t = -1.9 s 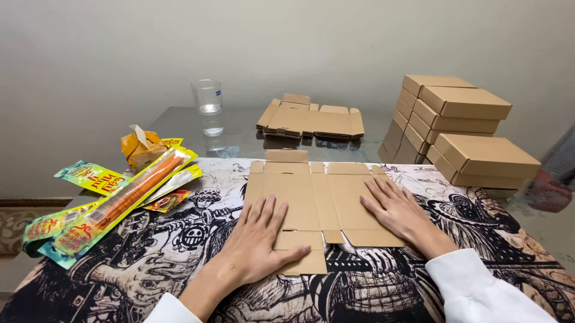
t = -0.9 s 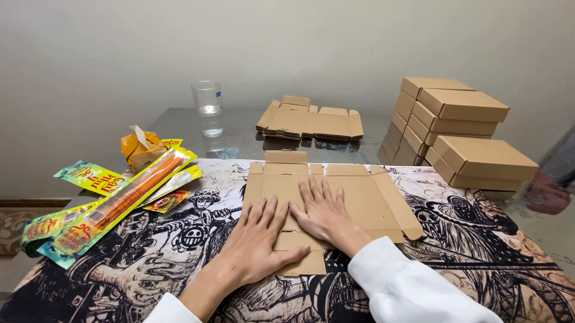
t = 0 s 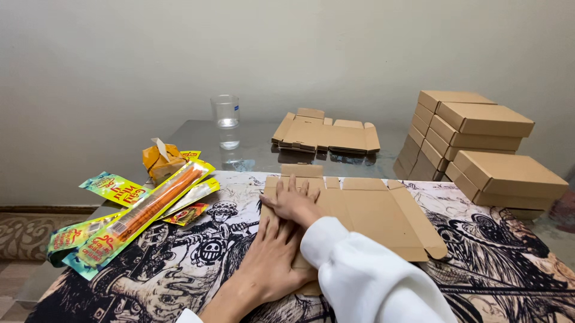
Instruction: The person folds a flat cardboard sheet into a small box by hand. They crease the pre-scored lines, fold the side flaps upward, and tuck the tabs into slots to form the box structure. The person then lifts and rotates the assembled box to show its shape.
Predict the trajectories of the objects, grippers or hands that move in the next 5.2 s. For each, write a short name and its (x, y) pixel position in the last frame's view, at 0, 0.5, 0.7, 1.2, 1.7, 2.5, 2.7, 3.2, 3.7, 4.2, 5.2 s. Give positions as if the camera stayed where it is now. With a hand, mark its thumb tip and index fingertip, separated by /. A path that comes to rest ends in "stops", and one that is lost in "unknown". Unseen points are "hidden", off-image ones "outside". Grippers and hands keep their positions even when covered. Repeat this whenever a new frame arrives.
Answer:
flat die-cut cardboard sheet: (340, 220) (340, 220) (341, 221) (340, 220) (340, 221) (340, 222) (342, 222) (342, 220) (342, 219) (351, 183) (346, 203)
left hand: (319, 267)/(313, 219) (322, 266)/(309, 218) (324, 266)/(307, 218) (328, 264)/(305, 214) (328, 264)/(307, 218) (328, 266)/(307, 219) (329, 266)/(308, 219) (317, 256)/(313, 228) (248, 226)/(280, 217) (264, 193)/(257, 181) (291, 230)/(272, 209)
right hand: (259, 195)/(280, 179) (266, 190)/(278, 177) (274, 190)/(291, 177) (294, 203)/(304, 184) (325, 209)/(323, 190) (383, 218)/(390, 196) (354, 230)/(367, 201) (428, 221)/(416, 206) (439, 240)/(413, 222) (471, 206)/(477, 193) (420, 236)/(438, 208)

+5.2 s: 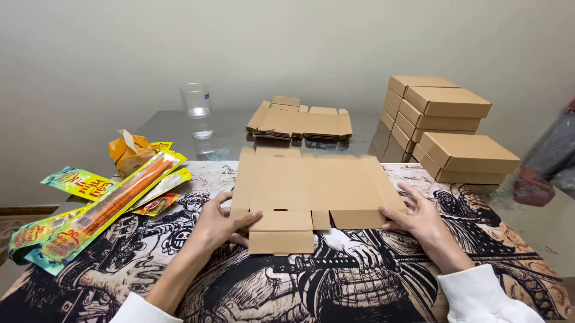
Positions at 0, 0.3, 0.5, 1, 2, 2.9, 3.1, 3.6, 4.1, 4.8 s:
left hand: (259, 216)/(243, 197) (260, 211)/(246, 190) (277, 227)/(270, 211) (275, 230)/(272, 205) (274, 226)/(269, 220) (270, 225)/(275, 207) (271, 226)/(275, 206) (272, 227)/(275, 205) (279, 233)/(281, 213) (282, 233)/(283, 211)
right hand: (384, 214)/(401, 187) (384, 211)/(384, 200) (385, 211)/(385, 200) (395, 200)/(396, 207) (391, 204)/(393, 206) (390, 206)/(393, 210) (389, 206)/(393, 206) (380, 210)/(380, 208) (370, 214)/(370, 208) (362, 215)/(361, 209)

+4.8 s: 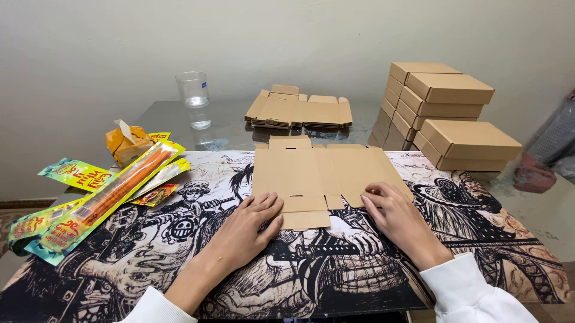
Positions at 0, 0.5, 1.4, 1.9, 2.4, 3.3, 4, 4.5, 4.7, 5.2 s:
flat die-cut cardboard sheet: (324, 175) (325, 175) (325, 175) (309, 186) (301, 194) (308, 192) stops
left hand: (282, 220)/(284, 199) (282, 220)/(284, 199) (283, 220)/(284, 198) (317, 257)/(298, 247) (316, 238)/(321, 218) (282, 218)/(271, 192) (276, 216)/(274, 192) stops
right hand: (363, 202)/(362, 197) (350, 209)/(349, 196) (339, 214)/(335, 199) (337, 211)/(336, 196) (342, 219)/(337, 197) (360, 205)/(361, 189) (366, 200)/(359, 186) (371, 203)/(361, 185) stops

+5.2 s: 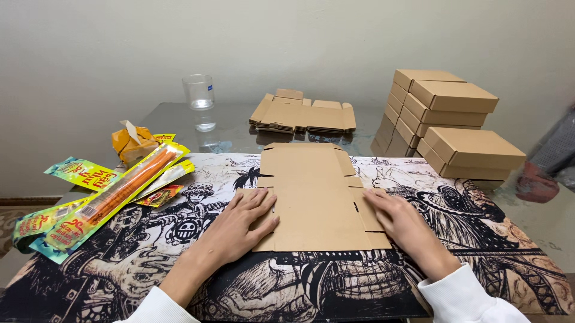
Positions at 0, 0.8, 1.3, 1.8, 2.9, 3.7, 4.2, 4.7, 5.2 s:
right hand: (378, 210)/(362, 193) (379, 212)/(367, 190) (379, 217)/(368, 191) (378, 217)/(369, 192) (362, 208)/(361, 197) (363, 208)/(355, 193) (361, 213)/(350, 195) (366, 216)/(348, 194) (362, 220)/(353, 194)

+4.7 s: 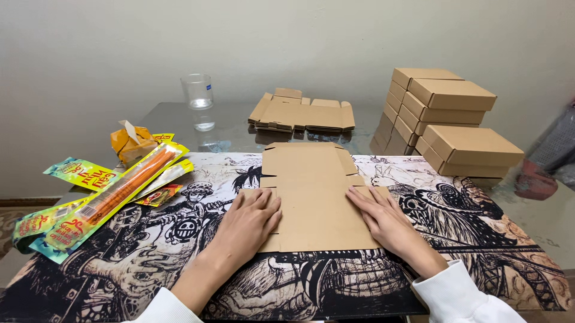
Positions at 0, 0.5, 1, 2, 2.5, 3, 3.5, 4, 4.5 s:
flat die-cut cardboard sheet: (312, 193) (312, 193) (310, 191) (311, 190) (307, 190) (305, 191) (309, 208) (310, 214) (311, 213)
left hand: (281, 212)/(282, 200) (284, 220)/(284, 202) (287, 226)/(283, 206) (293, 232)/(285, 200) (322, 261)/(297, 212) (350, 275)/(315, 222) (341, 263)/(343, 235) (303, 244)/(305, 216) (306, 242)/(306, 215)
right hand: (365, 214)/(346, 192) (360, 218)/(351, 192) (360, 214)/(352, 190) (360, 232)/(358, 189) (376, 205)/(383, 190) (371, 207)/(380, 196) (372, 218)/(377, 187) (374, 213)/(369, 188) (373, 206)/(367, 190)

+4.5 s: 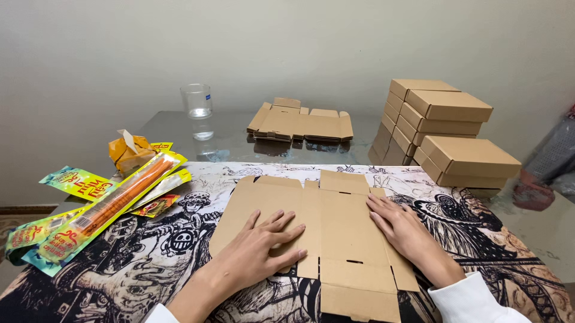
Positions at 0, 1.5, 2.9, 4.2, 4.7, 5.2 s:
flat die-cut cardboard sheet: (310, 224) (299, 209) (340, 205) stops
left hand: (304, 255)/(305, 226) (322, 265)/(303, 221) (289, 239)/(290, 217) (290, 240)/(291, 217) (290, 240)/(291, 219) (321, 270)/(301, 248)
right hand: (372, 217)/(366, 200) (358, 236)/(350, 205) (404, 250)/(390, 204) (359, 228)/(357, 202) (350, 229)/(353, 204) (364, 220)/(372, 198)

